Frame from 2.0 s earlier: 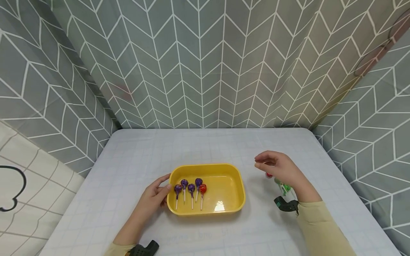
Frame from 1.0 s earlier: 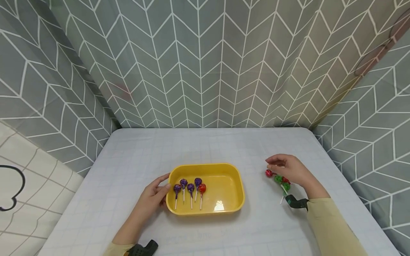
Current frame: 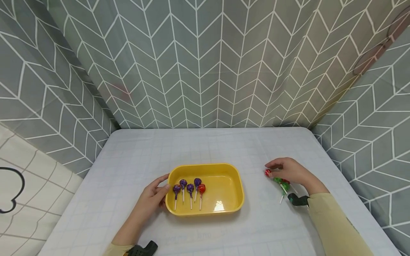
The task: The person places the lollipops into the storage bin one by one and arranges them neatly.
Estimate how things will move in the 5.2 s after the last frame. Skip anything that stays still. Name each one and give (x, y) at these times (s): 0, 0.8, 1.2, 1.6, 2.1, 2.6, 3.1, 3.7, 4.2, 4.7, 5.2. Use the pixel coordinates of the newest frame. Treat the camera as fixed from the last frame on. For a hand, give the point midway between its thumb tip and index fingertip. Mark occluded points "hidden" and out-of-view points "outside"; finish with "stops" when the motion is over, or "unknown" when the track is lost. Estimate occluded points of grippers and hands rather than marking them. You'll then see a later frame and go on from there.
red lollipop: (268, 174) (266, 173) (266, 171) (267, 164) (266, 159) (265, 158) (259, 160) (247, 163) (234, 166) (220, 169) (210, 172)
right hand: (267, 173) (265, 175) (264, 173) (265, 165) (264, 161) (262, 159) (256, 162) (244, 165) (231, 169) (218, 173) (207, 177)

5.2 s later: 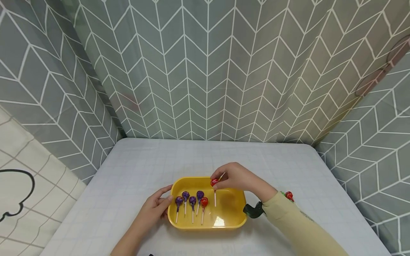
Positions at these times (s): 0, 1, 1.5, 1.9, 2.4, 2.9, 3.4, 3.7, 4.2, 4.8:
red lollipop: (215, 183) (212, 195) (212, 196) (211, 196) (210, 198) stops
right hand: (212, 188) (213, 191) (211, 194) (209, 198) (209, 200) (207, 201) (207, 196) (211, 186) (226, 178) (248, 177)

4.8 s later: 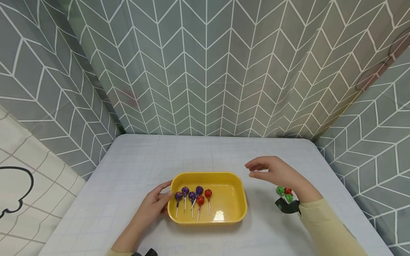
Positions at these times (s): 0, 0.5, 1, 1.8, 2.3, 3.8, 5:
red lollipop: (288, 191) (288, 191) (288, 191) (288, 191) (289, 192) (292, 183) (277, 175)
right hand: (247, 173) (261, 175) (277, 177) (290, 183) (288, 190) (291, 182) (277, 175)

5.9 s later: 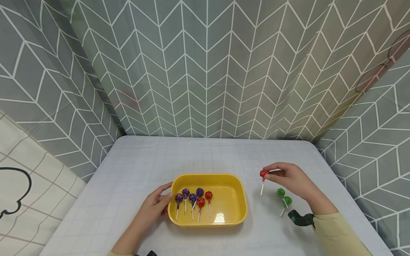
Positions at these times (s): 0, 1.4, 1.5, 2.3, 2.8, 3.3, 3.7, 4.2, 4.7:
red lollipop: (264, 175) (238, 180) (236, 180) (224, 186) (219, 186) (217, 183) (215, 186) (213, 192) (214, 194)
right hand: (264, 176) (238, 182) (236, 182) (222, 187) (217, 187) (215, 185) (212, 189) (212, 193) (216, 195)

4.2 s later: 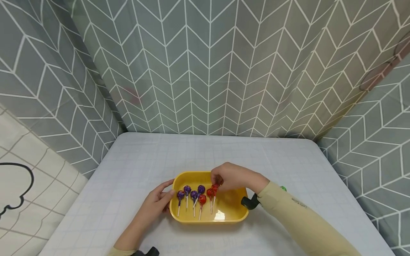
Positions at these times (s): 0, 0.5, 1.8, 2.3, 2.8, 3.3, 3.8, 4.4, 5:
right hand: (214, 191) (218, 193) (219, 195) (218, 195) (221, 184) (243, 174) (275, 178) (291, 189) (294, 194)

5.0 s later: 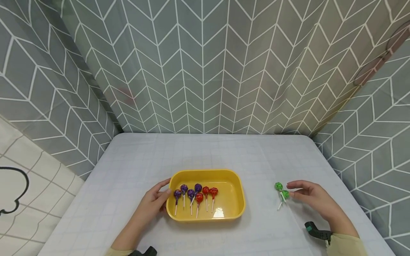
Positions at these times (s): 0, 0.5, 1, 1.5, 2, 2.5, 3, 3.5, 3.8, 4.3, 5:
green lollipop: (285, 196) (284, 195) (284, 194) (284, 196) (285, 196) (288, 193) (287, 190) (284, 185) (282, 184) (279, 182) (270, 180)
right hand: (289, 190) (289, 193) (284, 196) (284, 197) (284, 197) (288, 192) (288, 188) (285, 183) (282, 182) (280, 181) (270, 180)

